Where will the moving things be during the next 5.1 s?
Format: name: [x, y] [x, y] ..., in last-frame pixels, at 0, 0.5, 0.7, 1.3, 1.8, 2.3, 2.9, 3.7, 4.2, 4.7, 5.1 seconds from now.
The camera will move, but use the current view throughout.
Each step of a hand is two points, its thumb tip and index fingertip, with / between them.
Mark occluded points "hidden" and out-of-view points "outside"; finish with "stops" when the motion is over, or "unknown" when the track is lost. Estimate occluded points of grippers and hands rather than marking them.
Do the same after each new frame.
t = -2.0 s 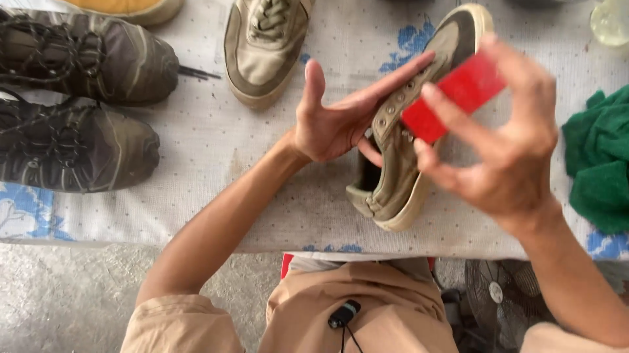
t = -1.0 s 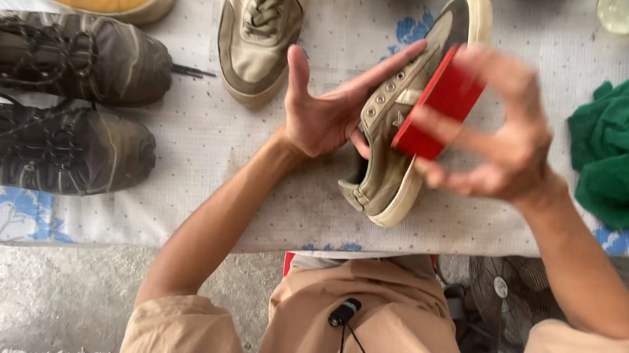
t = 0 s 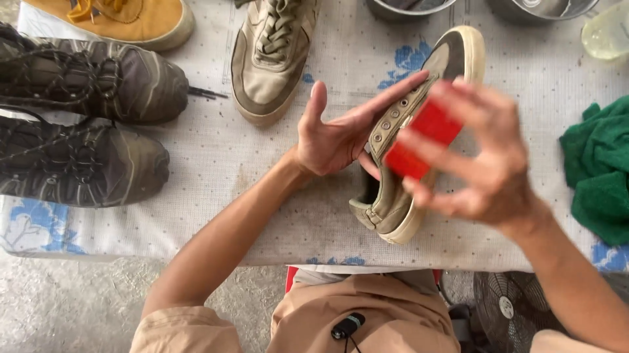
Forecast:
olive sneaker without laces: [415, 137] [409, 139] [412, 133] [410, 133] [410, 128] [407, 130] [407, 133] [419, 128] [423, 133] [421, 127] [419, 122]
red scrub brush: [427, 132] [435, 100] [476, 48] [441, 105] [458, 84] [459, 75] [436, 91] [481, 32] [472, 50] [461, 77] [479, 52]
left hand: [318, 81]/[417, 73] [316, 77]/[416, 71] [316, 84]/[414, 79] [311, 75]/[417, 74] [306, 78]/[409, 72] [303, 74]/[408, 73] [300, 70]/[408, 71] [320, 88]/[411, 77] [316, 80]/[413, 78] [326, 90]/[411, 71] [330, 93]/[406, 72]
right hand: [408, 168]/[416, 114] [422, 139]/[420, 91] [432, 113]/[439, 63] [413, 161]/[418, 109] [438, 157]/[433, 107] [431, 151]/[435, 101] [410, 157]/[409, 110] [442, 92]/[453, 46] [453, 106]/[449, 67] [442, 130]/[452, 64] [440, 102]/[462, 40]

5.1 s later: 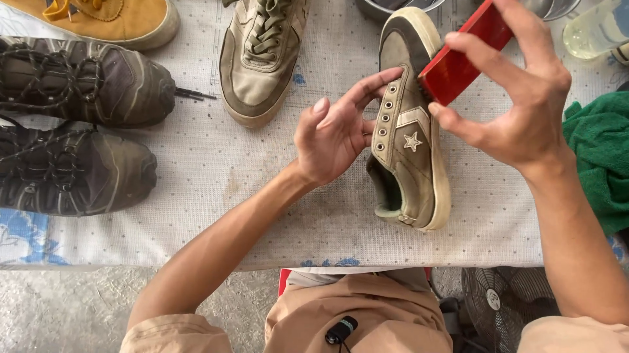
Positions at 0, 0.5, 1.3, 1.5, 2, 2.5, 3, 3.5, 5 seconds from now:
olive sneaker without laces: [411, 124] [409, 132] [398, 138] [396, 136] [399, 133] [391, 136] [395, 142] [401, 138] [398, 134]
red scrub brush: [468, 54] [474, 63] [439, 69] [393, 149] [385, 171] [399, 144] [419, 103] [548, 75] outside
left hand: [322, 96]/[396, 73] [321, 100]/[401, 77] [324, 97]/[405, 77] [318, 88]/[400, 72] [314, 86]/[403, 69] [312, 88]/[401, 71] [317, 89]/[405, 77] [314, 82]/[404, 75] [318, 76]/[400, 73]
right hand: [431, 103]/[451, 42] [425, 125]/[443, 61] [403, 148]/[398, 93] [389, 177]/[376, 135] [382, 195]/[367, 153] [398, 189]/[384, 137] [398, 167]/[396, 114] [604, 100]/[575, 40] [462, 1]/outside

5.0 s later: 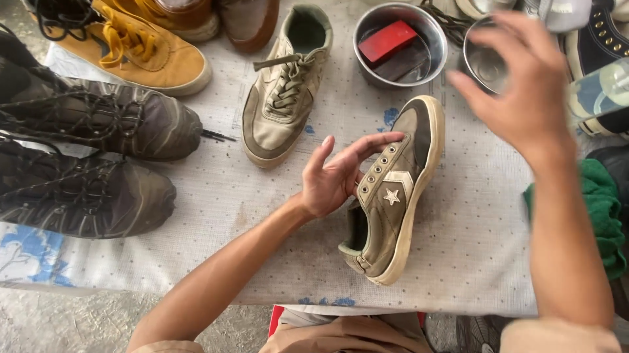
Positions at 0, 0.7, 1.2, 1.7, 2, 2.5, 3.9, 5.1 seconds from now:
olive sneaker without laces: [396, 188] [400, 194] [393, 194] [392, 194] [391, 196] [390, 197] [403, 206] [400, 201]
green cloth: [595, 211] [582, 201] [422, 154] [531, 248] [440, 156] [416, 222] [441, 232] [441, 238]
left hand: [331, 137]/[399, 138] [374, 165]/[405, 141] [350, 157]/[392, 138] [341, 149]/[397, 135] [346, 153]/[399, 136] [343, 162]/[396, 134] [408, 204]/[414, 150] [390, 179]/[407, 145]
right hand: [449, 86]/[469, 46] [603, 211]/[627, 186] [403, 182]/[404, 162] [592, 231]/[590, 227] [423, 169]/[440, 138] [392, 213]/[392, 197] [417, 225]/[414, 216] [407, 231]/[403, 217]

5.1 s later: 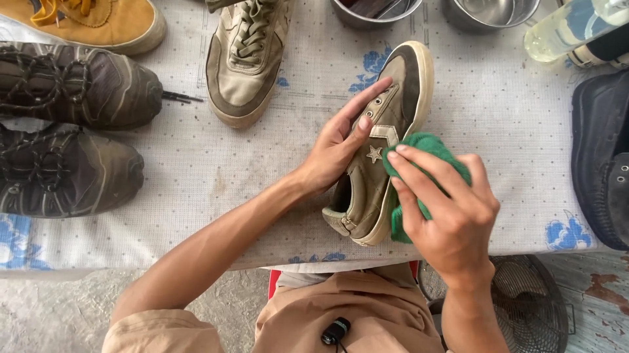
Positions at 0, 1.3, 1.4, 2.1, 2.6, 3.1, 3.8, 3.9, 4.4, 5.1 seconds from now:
olive sneaker without laces: [380, 145] [376, 143] [375, 144] [375, 140] [376, 141] [385, 141] [400, 164] [395, 154] [396, 157] [392, 146]
green cloth: [423, 175] [427, 96] [424, 116] [406, 160] [413, 166] [493, 175] [509, 171] stops
left hand: [367, 120]/[384, 83] [359, 107]/[384, 79] [356, 109]/[378, 79] [354, 105]/[378, 76] [351, 101]/[380, 76] [358, 98]/[388, 70] [389, 98]/[404, 84] [357, 125]/[375, 97] outside [329, 154]/[325, 120]
right hand: [388, 174]/[383, 160] [399, 106]/[396, 82] [386, 117]/[383, 100] [383, 172]/[378, 148] [399, 167]/[396, 145] [474, 168]/[484, 147] [441, 145]/[452, 109] [444, 140]/[450, 118] [454, 142]/[454, 127] [452, 125]/[451, 120]

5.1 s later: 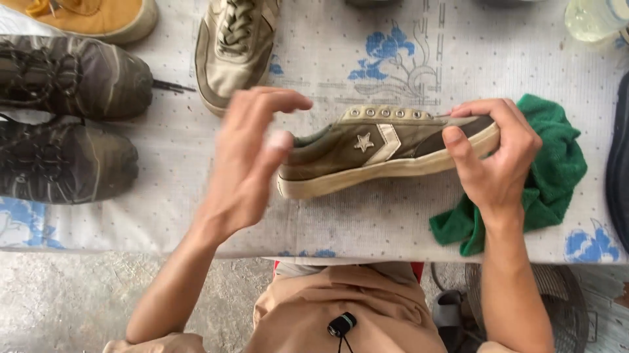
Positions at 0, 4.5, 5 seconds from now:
left hand: [296, 168]/[303, 124] [331, 169]/[375, 99] [338, 167]/[372, 81]

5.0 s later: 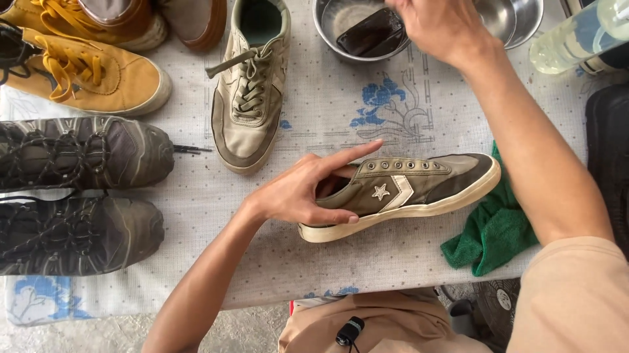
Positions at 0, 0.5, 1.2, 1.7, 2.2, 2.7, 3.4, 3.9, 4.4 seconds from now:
olive sneaker without laces: [398, 194] [397, 197] [392, 196] [397, 195] [397, 196] [396, 197] [372, 158] stops
left hand: [359, 218]/[381, 141] [359, 219]/[384, 159] [357, 213]/[382, 158] [359, 212]/[382, 155] [358, 213]/[382, 160] [354, 210]/[381, 159] [334, 178]/[349, 131] [338, 179]/[350, 128] [339, 179]/[351, 128]

